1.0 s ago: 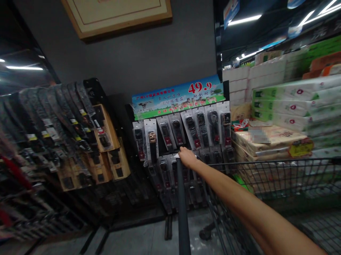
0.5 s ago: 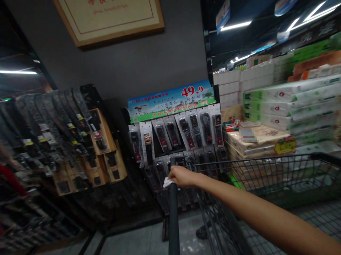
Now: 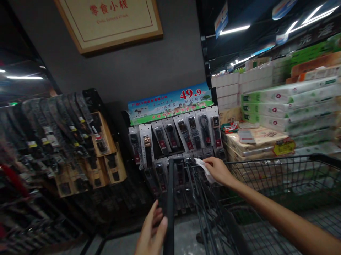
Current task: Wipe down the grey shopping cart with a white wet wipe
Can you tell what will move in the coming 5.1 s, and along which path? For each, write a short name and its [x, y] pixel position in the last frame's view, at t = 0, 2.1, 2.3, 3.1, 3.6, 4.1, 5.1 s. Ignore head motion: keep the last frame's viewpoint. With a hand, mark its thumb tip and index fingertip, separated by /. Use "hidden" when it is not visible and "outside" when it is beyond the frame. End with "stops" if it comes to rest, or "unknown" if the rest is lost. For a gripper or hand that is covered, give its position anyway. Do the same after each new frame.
white wet wipe: [205, 169] [189, 168] [195, 161] [204, 168] [207, 166] [193, 179] [196, 181]
right hand: [204, 163]/[198, 164] [189, 165]/[190, 169] [196, 158]/[194, 158] [210, 168]/[206, 169] [210, 165]/[208, 168] [194, 179]/[190, 181] [196, 182]/[193, 184]

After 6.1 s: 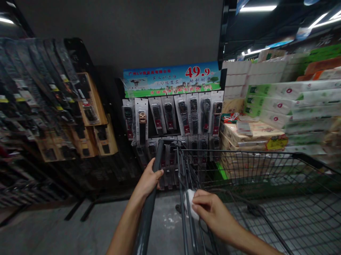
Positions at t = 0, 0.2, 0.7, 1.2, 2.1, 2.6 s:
white wet wipe: [191, 203] [204, 182] [185, 178] [192, 201] [194, 215] [197, 206]
right hand: [193, 205]/[200, 218] [205, 181]/[204, 186] [195, 190]/[184, 192] [207, 220]/[191, 223] [205, 235]/[194, 239] [205, 211]/[197, 219]

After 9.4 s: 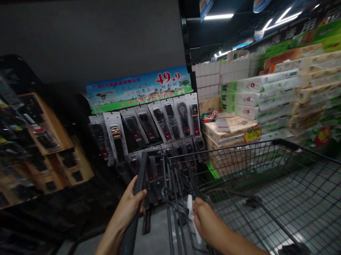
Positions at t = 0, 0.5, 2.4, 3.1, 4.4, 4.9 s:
white wet wipe: [192, 215] [207, 224] [190, 245] hidden [186, 217] [197, 207]
right hand: [199, 216]/[190, 215] [216, 219]/[206, 219] outside unknown

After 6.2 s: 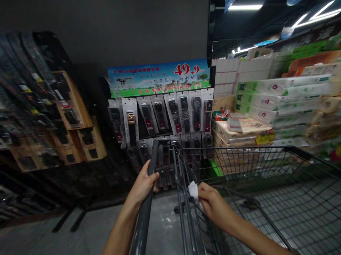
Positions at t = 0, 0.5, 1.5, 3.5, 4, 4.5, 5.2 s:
white wet wipe: [193, 191] [189, 179] [192, 184] [185, 159] [193, 169] [187, 162] [201, 175]
left hand: [159, 173]/[151, 160] [160, 172]/[150, 160] [157, 169]/[157, 154] [184, 172]/[183, 165] [185, 172]/[183, 164] [184, 171]/[183, 164] [185, 171]/[186, 166]
right hand: [202, 199]/[198, 209] [196, 181]/[193, 188] [198, 190]/[195, 199] [187, 163]/[183, 167] [196, 167]/[191, 170] [190, 165]/[184, 168] [201, 166]/[198, 170]

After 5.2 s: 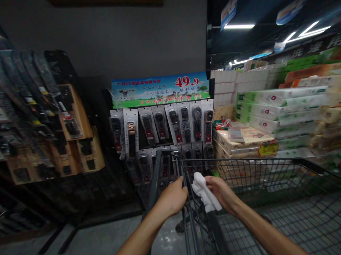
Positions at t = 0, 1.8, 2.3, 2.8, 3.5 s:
white wet wipe: [205, 192] [194, 192] [210, 174] [198, 202] [204, 213]
right hand: [204, 181]/[201, 185] [203, 207]/[190, 197] [214, 179]/[207, 173] [206, 220]/[192, 213] [217, 223]/[205, 216]

